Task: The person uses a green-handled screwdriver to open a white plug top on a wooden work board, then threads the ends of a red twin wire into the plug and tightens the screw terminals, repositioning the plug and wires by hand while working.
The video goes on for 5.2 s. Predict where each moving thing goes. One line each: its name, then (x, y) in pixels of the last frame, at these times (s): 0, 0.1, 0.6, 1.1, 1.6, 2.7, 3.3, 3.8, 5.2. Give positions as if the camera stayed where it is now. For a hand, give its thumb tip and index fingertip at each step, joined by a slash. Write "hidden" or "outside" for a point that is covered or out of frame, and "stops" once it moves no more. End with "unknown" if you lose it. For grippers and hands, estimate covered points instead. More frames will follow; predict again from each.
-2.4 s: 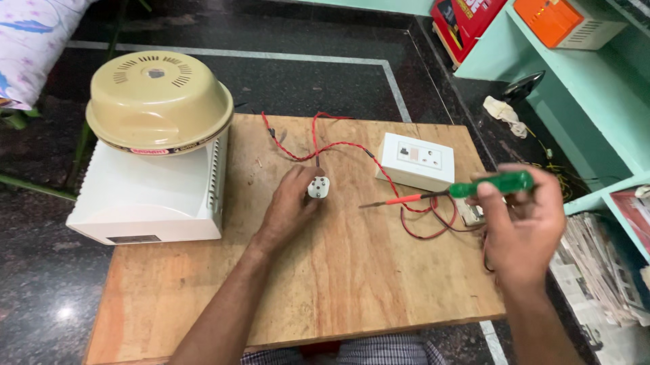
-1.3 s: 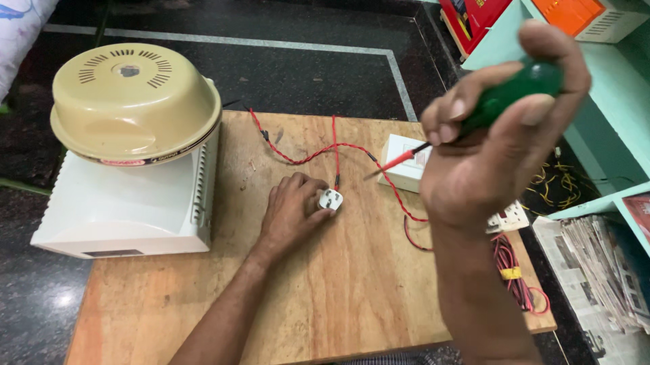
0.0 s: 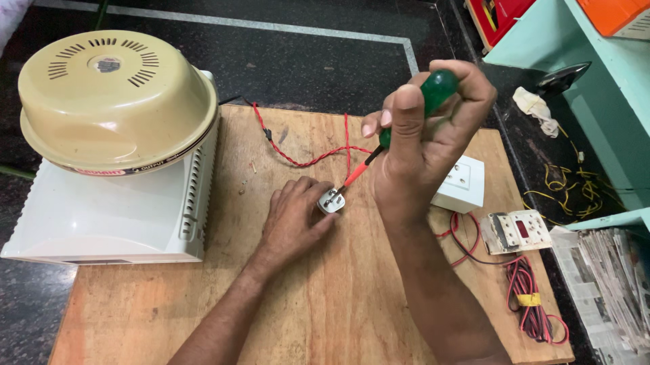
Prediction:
green-handled screwdriver: (388, 138) (386, 138) (363, 142) (340, 137) (372, 122) (367, 123) (372, 115) (362, 121) (360, 127)
left hand: (332, 220)/(329, 185) (334, 216)/(326, 184) (332, 215)/(326, 189) (320, 213)/(317, 185) stops
right hand: (407, 94)/(432, 82) (405, 93)/(431, 81) (367, 112)/(399, 74) (337, 117)/(358, 66) (351, 129)/(347, 108) (338, 159)/(337, 148) (346, 158)/(348, 132) (342, 162)/(337, 141) (339, 160)/(334, 145)

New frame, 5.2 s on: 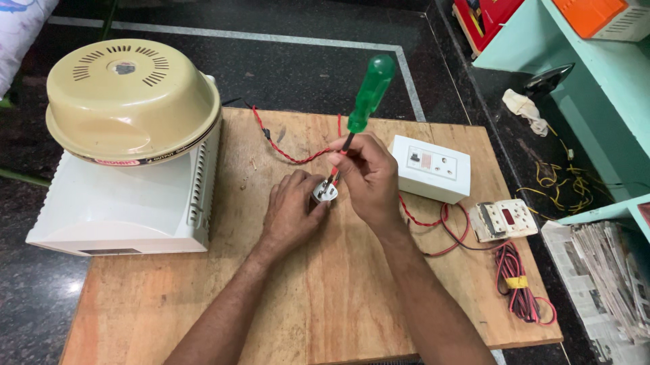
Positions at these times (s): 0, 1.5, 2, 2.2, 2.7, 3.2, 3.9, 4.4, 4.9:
green-handled screwdriver: (357, 123) (410, 119) (435, 124) (434, 124) (421, 126) (371, 144) (340, 154) (358, 150) (420, 107)
white plug body with pins: (325, 193) (325, 189) (326, 186) (326, 186) (326, 186) (317, 183) (295, 172) (297, 175) (301, 169)
white plug cover: hidden hidden hidden hidden hidden (330, 191) (325, 190) (344, 201) (344, 201)
left hand: (326, 205)/(323, 180) (330, 208)/(322, 168) (335, 220)/(331, 208) (327, 222)/(325, 212) (331, 204)/(310, 181) (324, 188)/(313, 172) (284, 171)/(303, 163) (284, 167)/(308, 167) (292, 158)/(310, 159)
right hand: (338, 152)/(334, 139) (381, 158)/(378, 143) (396, 162)/(394, 148) (395, 161)/(393, 148) (389, 162)/(388, 149) (370, 168)/(373, 145) (321, 203)/(330, 178) (361, 175)/(369, 155) (410, 125)/(402, 119)

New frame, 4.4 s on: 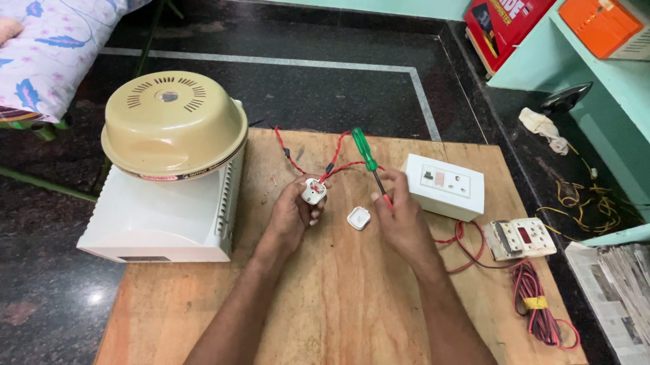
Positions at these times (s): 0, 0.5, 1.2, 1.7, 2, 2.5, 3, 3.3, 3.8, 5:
green-handled screwdriver: (373, 168) (430, 130) (426, 203) (421, 201) (417, 202) (439, 170) (399, 153) (400, 150) (395, 150) (374, 148)
white plug body with pins: (314, 192) (318, 186) (323, 201) (322, 198) (323, 198) (324, 198) (327, 204) (329, 206) stops
left hand: (302, 184)/(325, 185) (310, 176)/(327, 177) (332, 217)/(323, 189) (333, 215)/(321, 183) (333, 214)/(320, 180) (330, 210)/(321, 187) (334, 215)/(329, 194) stops
right hand: (375, 193)/(383, 173) (421, 146)/(413, 141) (425, 213)/(426, 201) (420, 213)/(420, 200) (417, 214)/(415, 202) (430, 179)/(448, 155) (429, 117)/(411, 104) (442, 123)/(411, 113) (431, 122)/(405, 115) (386, 121)/(382, 119)

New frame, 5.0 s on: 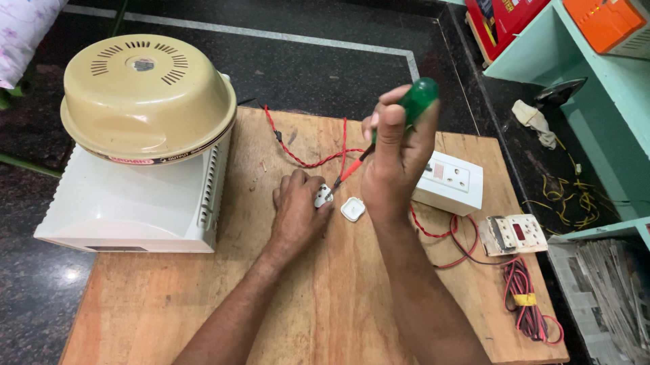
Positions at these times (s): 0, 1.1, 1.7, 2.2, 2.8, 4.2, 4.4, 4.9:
green-handled screwdriver: (378, 138) (370, 127) (372, 135) (366, 140) (372, 132) (369, 132) (374, 128) (372, 125)
right hand: (395, 108)/(388, 106) (357, 147)/(352, 141) (349, 154)/(350, 143) (344, 153)/(346, 143) (356, 155)/(349, 142) (346, 158)/(345, 148) (344, 161)/(349, 144) (353, 155)/(352, 137)

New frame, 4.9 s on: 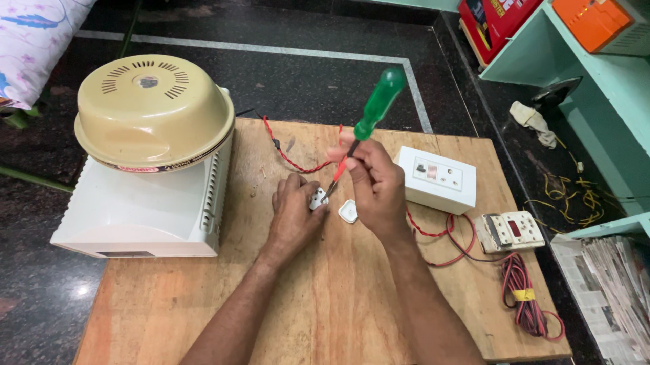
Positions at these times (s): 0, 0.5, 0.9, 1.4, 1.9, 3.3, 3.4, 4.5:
green-handled screwdriver: (364, 130) (364, 135) (386, 124) (322, 171) (318, 173) (363, 115) (363, 116) (347, 115)
right hand: (347, 160)/(345, 143) (343, 160)/(343, 144) (368, 152)/(365, 141) (329, 195)/(329, 187) (328, 193)/(329, 184) (348, 116)/(354, 100) (348, 118)/(355, 101) (335, 138)/(340, 134)

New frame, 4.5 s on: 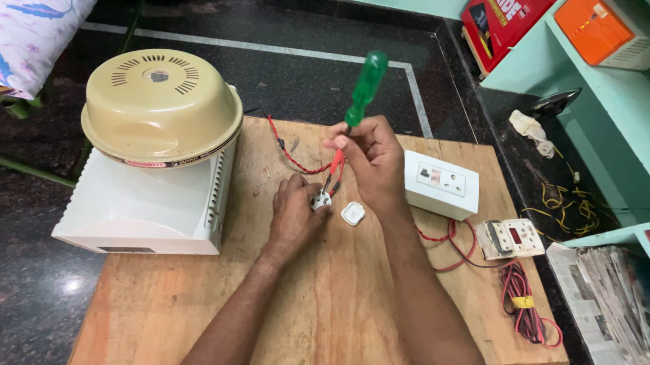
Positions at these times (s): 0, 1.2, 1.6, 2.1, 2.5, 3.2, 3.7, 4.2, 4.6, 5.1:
right hand: (341, 139)/(347, 135) (337, 144)/(331, 132) (335, 148)/(332, 130) (334, 146)/(332, 129) (342, 145)/(338, 124) (338, 145)/(335, 125) (340, 144)/(337, 126) (341, 145)/(340, 137) (339, 145)/(338, 125) (343, 144)/(339, 127)

